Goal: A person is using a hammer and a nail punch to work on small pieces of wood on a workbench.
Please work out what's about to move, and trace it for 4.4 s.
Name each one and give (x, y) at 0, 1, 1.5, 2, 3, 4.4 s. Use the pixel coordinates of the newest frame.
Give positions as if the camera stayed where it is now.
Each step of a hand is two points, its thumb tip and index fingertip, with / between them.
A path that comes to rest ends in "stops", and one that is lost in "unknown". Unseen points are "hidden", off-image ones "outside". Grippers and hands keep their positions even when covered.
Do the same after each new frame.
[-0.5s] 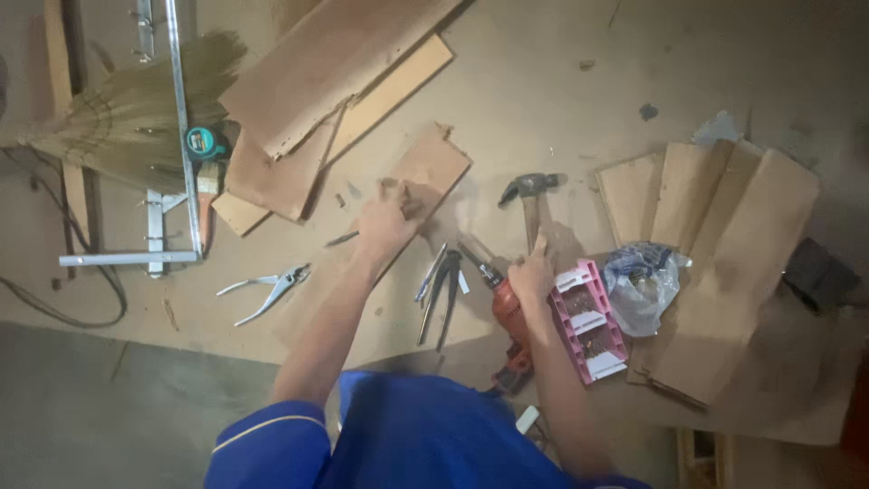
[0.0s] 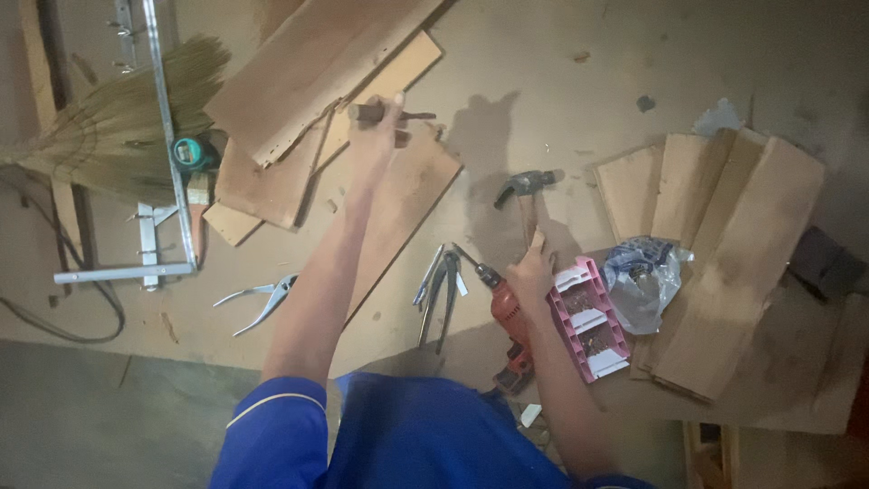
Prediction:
claw hammer with wooden handle: (530, 215) (530, 215) (530, 215) (530, 215) (530, 215) (470, 108)
chisel-like punch with dark handle: (390, 115) (419, 118) (411, 112) (406, 112) (410, 110) (427, 120)
left hand: (401, 98)/(403, 111) (414, 121)/(419, 103) (422, 98)/(404, 105) (410, 98)/(399, 104) (419, 96)/(402, 106) (436, 111)/(426, 92)
right hand: (518, 265)/(541, 235) (489, 264)/(537, 230) (489, 258)/(539, 232) (490, 260)/(539, 231) (487, 260)/(539, 230) (498, 171)/(498, 127)

